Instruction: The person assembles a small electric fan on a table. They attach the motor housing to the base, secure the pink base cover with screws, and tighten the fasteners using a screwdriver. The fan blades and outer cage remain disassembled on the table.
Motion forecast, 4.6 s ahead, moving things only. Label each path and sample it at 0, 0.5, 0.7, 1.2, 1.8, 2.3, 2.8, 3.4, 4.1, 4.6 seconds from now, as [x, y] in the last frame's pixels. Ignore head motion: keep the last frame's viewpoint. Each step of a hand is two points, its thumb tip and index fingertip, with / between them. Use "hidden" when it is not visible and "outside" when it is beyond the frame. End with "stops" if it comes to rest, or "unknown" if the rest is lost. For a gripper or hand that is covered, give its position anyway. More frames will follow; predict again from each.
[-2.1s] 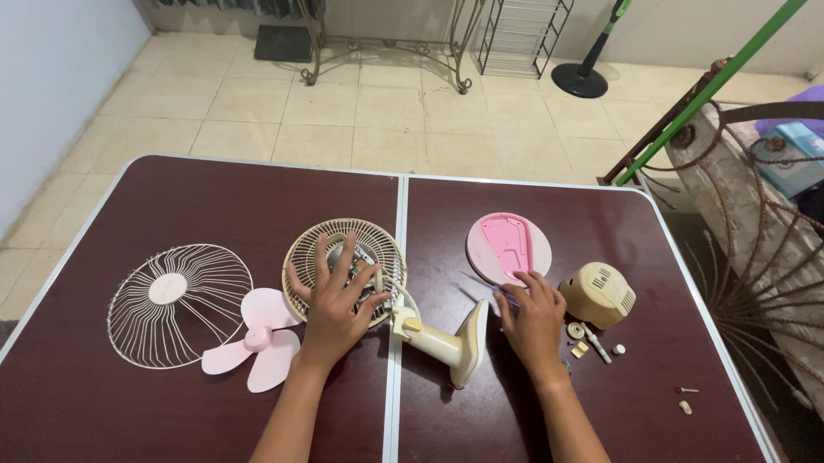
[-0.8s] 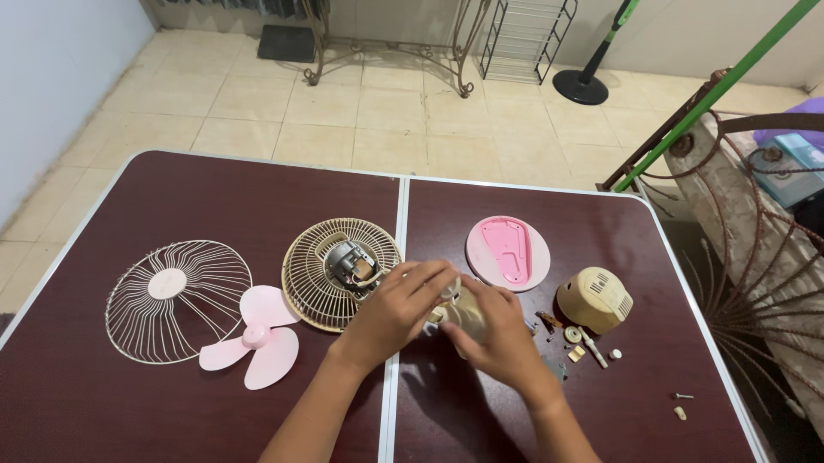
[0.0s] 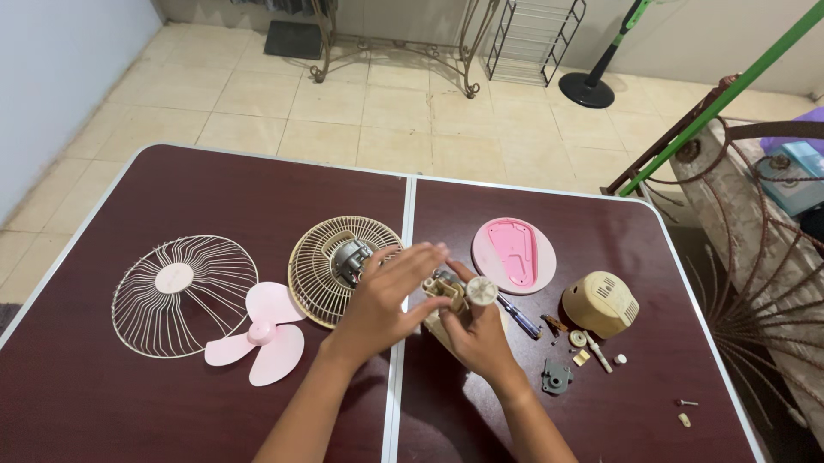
cream fan stand with base: [447, 318] [446, 324] [446, 324] [451, 325] [457, 325] [459, 330] [458, 333] [461, 329] [463, 330] [454, 322]
rear fan grille with motor: [346, 270] [353, 271] [351, 271] [350, 278] [372, 233] [351, 243] [349, 233] [339, 238] [332, 248] [330, 254]
left hand: [445, 304]/[444, 251] [366, 302]/[341, 230] [360, 289]/[346, 242] [347, 271]/[349, 254] [378, 250]/[396, 227] [369, 256]/[379, 237] [359, 257]/[373, 241] [351, 256]/[364, 243] [349, 266]/[360, 251] [347, 266]/[351, 245]
right hand: [444, 308]/[451, 264] [455, 304]/[454, 275] [457, 304]/[456, 278] [475, 309]/[470, 271] [480, 312]/[476, 279] [481, 312]/[472, 282] [480, 310]/[469, 284] [475, 297]/[465, 271] [455, 287]/[441, 270] [443, 280]/[433, 269]

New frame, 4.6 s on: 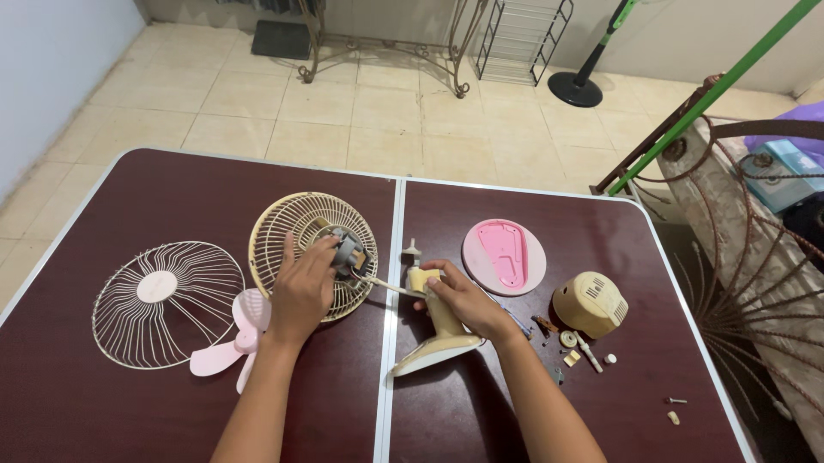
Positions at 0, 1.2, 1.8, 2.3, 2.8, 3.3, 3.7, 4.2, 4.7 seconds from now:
cream fan stand with base: [440, 324] [433, 311] [435, 313] [431, 309] [432, 301] [432, 282] [435, 283] [439, 286] [438, 294]
left hand: [331, 268]/[335, 246] [333, 270]/[310, 241] [404, 358]/[400, 332] [388, 333]/[400, 310] [395, 321]/[398, 314] [400, 308]/[402, 303] [413, 312]/[405, 285] [459, 334]/[446, 291] [495, 368]/[501, 332]
right hand: [430, 281]/[420, 270] [428, 270]/[424, 271] [429, 271]/[417, 252] [430, 264]/[418, 270] [445, 258]/[448, 257] [493, 280]/[494, 273] [500, 317]/[503, 301] [541, 331]/[553, 316] [548, 337]/[550, 328]

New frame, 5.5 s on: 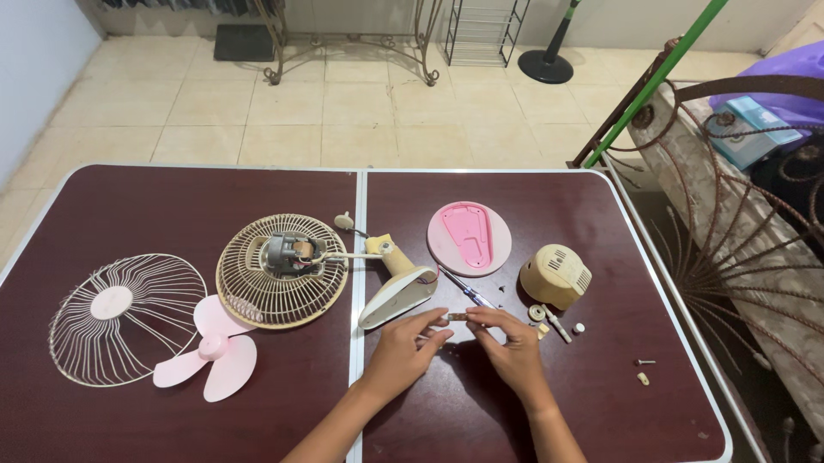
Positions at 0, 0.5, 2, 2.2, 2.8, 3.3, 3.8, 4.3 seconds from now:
cream fan stand with base: [399, 279] [399, 279] [399, 274] [399, 275] [398, 272] [395, 264] [396, 256] [394, 252]
small brown switch part: [457, 316] [413, 327] [385, 311] [384, 312] [380, 305] [377, 283] [375, 274] [371, 265]
left hand: [447, 335]/[446, 312] [406, 337]/[404, 323] [379, 321]/[370, 302] [379, 320]/[371, 300] [376, 310]/[372, 295] [374, 292]/[362, 262] [378, 284]/[370, 255] [375, 275]/[366, 246]
right hand: [473, 326]/[470, 316] [428, 338]/[425, 321] [402, 312]/[397, 306] [400, 313]/[395, 305] [390, 312]/[389, 298] [392, 292]/[390, 280] [391, 284]/[389, 271] [425, 275]/[426, 266]

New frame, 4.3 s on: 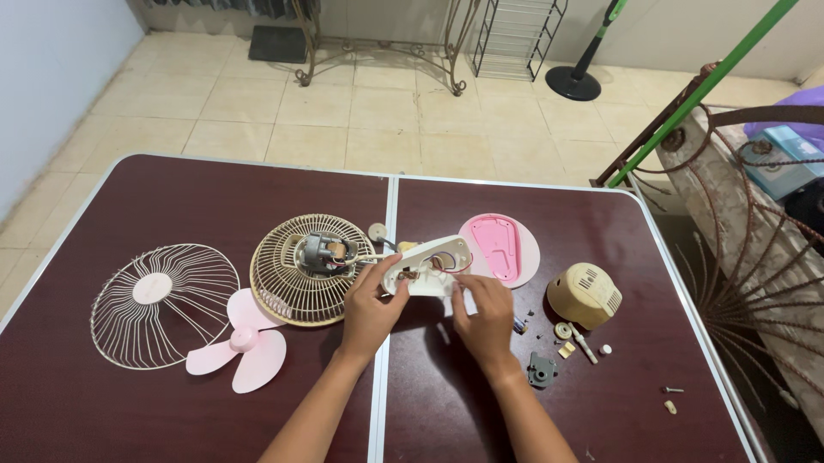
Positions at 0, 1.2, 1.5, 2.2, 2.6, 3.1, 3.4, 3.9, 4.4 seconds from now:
cream fan stand with base: [427, 262] [426, 247] [425, 246] [427, 246] [427, 247] [426, 248] [425, 248] [424, 246] [420, 242]
blue-handled screwdriver: [518, 324] [475, 276] [450, 281] [447, 278] [445, 278] [436, 277] [431, 282] [435, 266] [427, 263]
small brown switch part: [407, 274] [408, 257] [407, 256] [410, 255] [410, 256] [411, 257] [411, 256] [409, 256] [404, 253]
left hand: [407, 283]/[400, 255] [404, 262]/[398, 235] [403, 264]/[398, 237] [405, 263]/[400, 236] [406, 263]/[402, 236] [403, 263]/[402, 236] [402, 264]/[401, 235] [403, 263]/[400, 234] [398, 259]/[394, 231]
right hand: [455, 287]/[457, 278] [470, 286]/[481, 273] [444, 287]/[455, 280] [445, 286]/[458, 280] [443, 286]/[455, 279] [437, 287]/[452, 277] [434, 296]/[440, 283] [435, 274]/[451, 262] [432, 275]/[440, 256]

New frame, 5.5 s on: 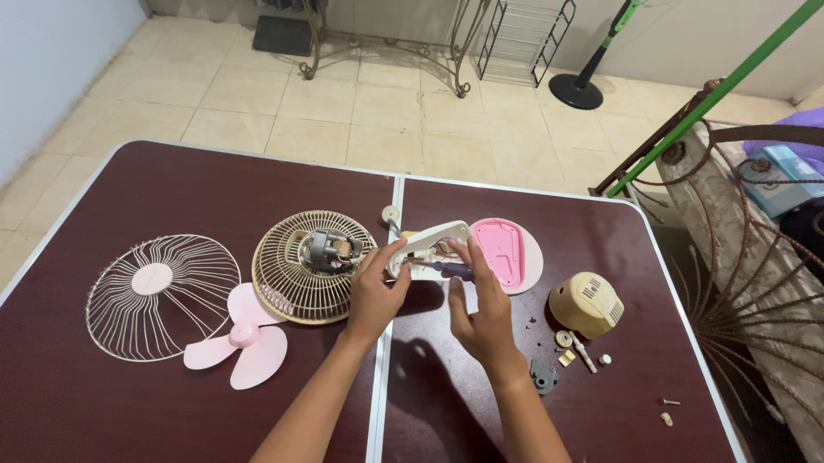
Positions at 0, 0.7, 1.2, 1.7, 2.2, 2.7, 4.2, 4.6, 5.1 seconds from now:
blue-handled screwdriver: [444, 268] [442, 266] [439, 269] [436, 265] [431, 265] [432, 263] [429, 262] stops
right hand: [453, 280]/[471, 243] [444, 275]/[453, 244] [429, 268]/[446, 252] [438, 270]/[447, 248] [439, 273]/[443, 251] [444, 272]/[452, 246] [429, 267]/[440, 244] stops

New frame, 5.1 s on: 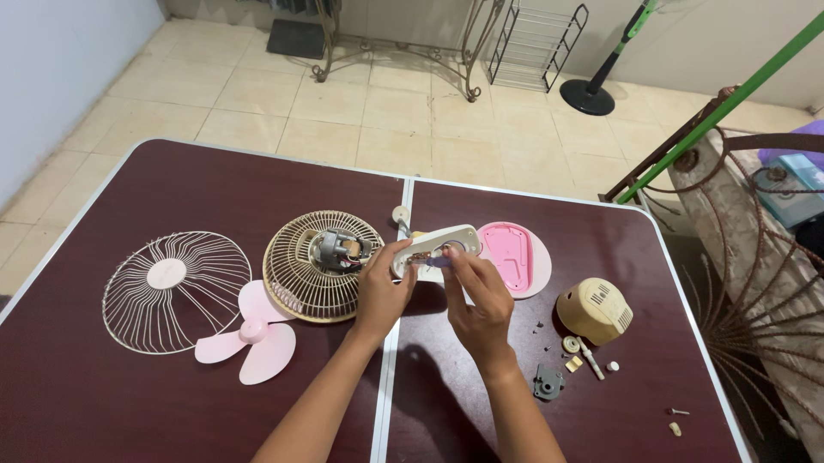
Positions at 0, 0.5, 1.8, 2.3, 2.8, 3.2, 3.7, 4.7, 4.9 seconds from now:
blue-handled screwdriver: [436, 261] [440, 263] [449, 261] [446, 261] [446, 260] [446, 260] [459, 264] [461, 283] [467, 299]
right hand: [443, 268]/[447, 246] [444, 268]/[451, 248] [450, 264]/[460, 238] [438, 264]/[453, 237] [450, 265]/[461, 239] [454, 265]/[460, 241] [448, 263]/[460, 246] [467, 292]/[477, 283] [470, 316]/[473, 297]

